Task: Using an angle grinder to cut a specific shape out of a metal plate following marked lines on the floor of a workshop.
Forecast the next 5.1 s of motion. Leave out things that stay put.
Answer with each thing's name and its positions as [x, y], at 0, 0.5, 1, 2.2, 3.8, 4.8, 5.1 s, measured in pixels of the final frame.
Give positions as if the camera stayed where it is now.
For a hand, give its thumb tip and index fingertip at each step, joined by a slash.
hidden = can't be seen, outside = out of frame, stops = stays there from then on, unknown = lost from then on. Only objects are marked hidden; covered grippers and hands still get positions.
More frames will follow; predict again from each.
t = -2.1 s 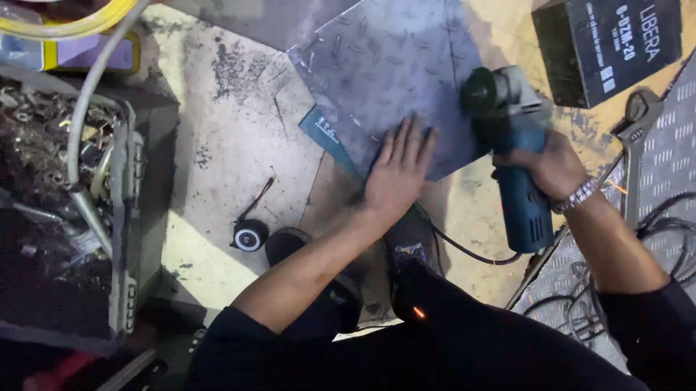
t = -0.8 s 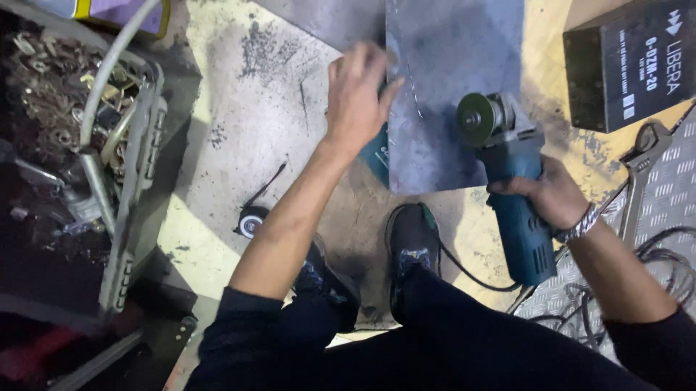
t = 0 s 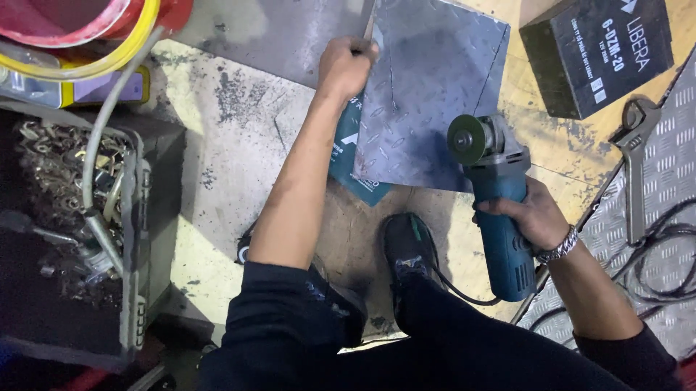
teal angle grinder: [500, 202] [491, 194] [434, 190] [395, 197] [471, 209] [465, 233] [478, 245]
marked grey metal plate: [432, 96] [348, 84] [300, 125] [339, 118] [309, 124] [327, 64] [324, 153]
left hand: [372, 52]/[371, 52] [292, 123]/[289, 121] [247, 175]/[242, 168] [302, 193]/[301, 192] [270, 209]/[264, 213] [279, 159]/[271, 166] [332, 232]/[322, 230]
right hand: [488, 208]/[492, 188] [481, 206]/[483, 182] [423, 207]/[422, 172] [368, 217]/[390, 181] [459, 217]/[463, 205] [433, 240]/[455, 230] [452, 245]/[471, 238]

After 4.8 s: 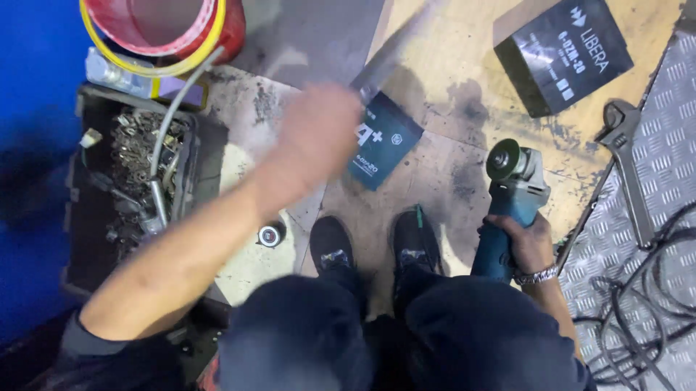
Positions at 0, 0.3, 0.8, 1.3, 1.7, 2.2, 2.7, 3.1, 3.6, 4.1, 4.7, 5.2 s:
teal angle grinder: [509, 217] [523, 233] [545, 263] [539, 256] [528, 241] [532, 257] [508, 256] [487, 265] [474, 262] [474, 259] stops
marked grey metal plate: [391, 52] [375, 143] [397, 139] [387, 111] [401, 136] [417, 149] [432, 148] [430, 153] [423, 158] stops
left hand: [346, 127]/[339, 134] [379, 212]/[370, 211] [447, 110]/[462, 75] [360, 59]/[346, 53] [345, 124]/[331, 116] [368, 161]/[350, 136] [382, 166]/[373, 132] [385, 157]/[407, 136] [388, 172]/[414, 140] stops
right hand: [476, 220]/[499, 217] [496, 229]/[515, 228] [534, 262]/[536, 259] [526, 257]/[541, 253] [514, 243]/[526, 234] [513, 261]/[527, 249] [493, 258]/[509, 250] [473, 266]/[488, 255] [459, 263]/[475, 254] [459, 257]/[474, 249] stops

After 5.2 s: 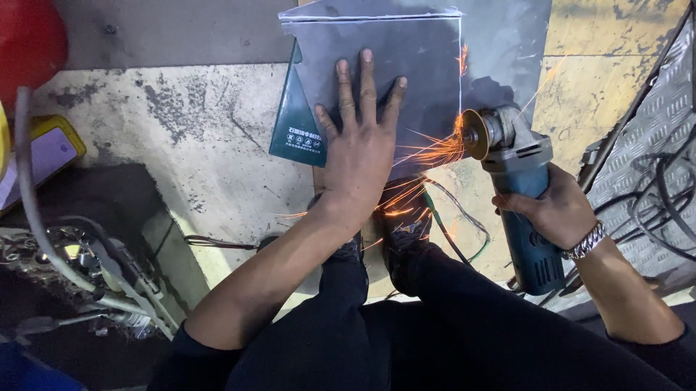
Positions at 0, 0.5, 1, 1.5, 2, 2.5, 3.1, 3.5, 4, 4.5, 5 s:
teal angle grinder: [523, 195] [519, 196] [518, 194] [517, 190] [517, 186] [516, 179] [516, 173] [516, 168] [516, 162] [519, 156] [520, 143]
right hand: [500, 205]/[519, 181] [497, 205]/[517, 185] [499, 202]/[511, 179] [496, 197]/[511, 181] [496, 193]/[509, 180] [494, 188]/[513, 169] [501, 182]/[516, 163] [494, 179]/[510, 155] [495, 172]/[510, 148] [496, 167]/[509, 142] [498, 155]/[510, 132]

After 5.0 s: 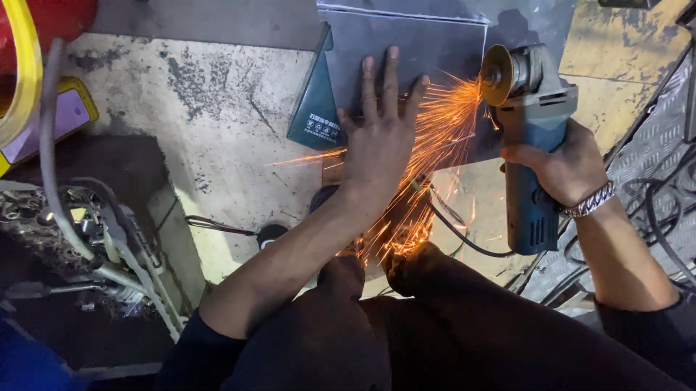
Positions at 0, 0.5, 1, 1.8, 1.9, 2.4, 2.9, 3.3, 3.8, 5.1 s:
teal angle grinder: [534, 147] [537, 136] [537, 126] [541, 112] [540, 113] [529, 141] [525, 162] [518, 173] [516, 180] [512, 191]
left hand: [391, 128]/[422, 73] [394, 125]/[421, 74] [397, 128]/[417, 78] [392, 130]/[420, 77] [390, 127]/[420, 76] [394, 117]/[417, 74] [388, 120]/[418, 73] [386, 124]/[416, 73] [379, 120]/[417, 67] [385, 116]/[416, 67]
right hand: [512, 157]/[524, 136] [512, 144]/[526, 126] [514, 136]/[529, 118] [518, 121]/[530, 104] [518, 124]/[530, 108] [508, 149]/[517, 122] [502, 170]/[519, 152] [500, 179]/[514, 164] [495, 186]/[516, 174] [492, 197]/[508, 185]

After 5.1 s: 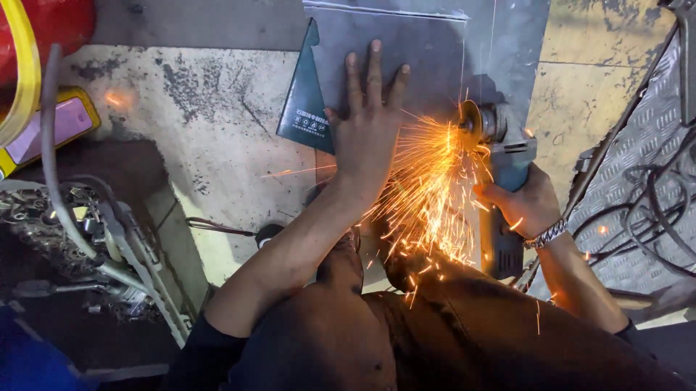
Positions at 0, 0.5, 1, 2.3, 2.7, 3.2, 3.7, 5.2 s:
teal angle grinder: [506, 185] [503, 185] [503, 180] [502, 163] [503, 153] [504, 147] [519, 144] [581, 144]
left hand: [374, 114]/[402, 64] [371, 116]/[399, 62] [374, 115]/[400, 64] [368, 114]/[398, 63] [378, 110]/[398, 65] [380, 112]/[399, 65] [381, 117]/[400, 65] [408, 95]/[422, 42]
right hand: [485, 191]/[501, 179] [479, 193]/[500, 178] [480, 187]/[499, 172] [481, 170]/[498, 153] [481, 162]/[505, 147] [482, 157]/[500, 140] [505, 156]/[515, 136] [560, 156]/[583, 123]

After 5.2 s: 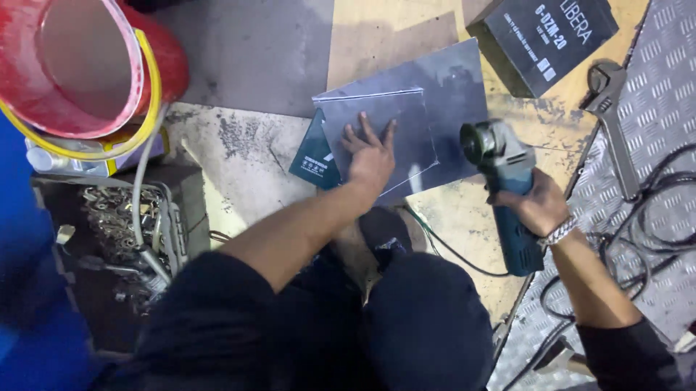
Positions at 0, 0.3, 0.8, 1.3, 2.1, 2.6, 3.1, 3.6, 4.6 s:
teal angle grinder: [511, 193] [500, 195] [497, 190] [497, 190] [494, 200] [496, 195] [493, 183] [491, 183] [488, 168]
left hand: [383, 154]/[391, 119] [383, 150]/[393, 112] [382, 141]/[397, 109] [390, 148]/[395, 112] [388, 144]/[395, 110] [388, 135]/[386, 106] [385, 147]/[385, 110] [393, 146]/[386, 111] [392, 144]/[384, 109]
right hand: [494, 200]/[513, 180] [480, 198]/[498, 182] [473, 188]/[492, 177] [473, 190]/[490, 183] [474, 201]/[490, 192] [470, 199]/[493, 188] [472, 186]/[490, 176] [471, 183]/[491, 176] [467, 171]/[486, 165]

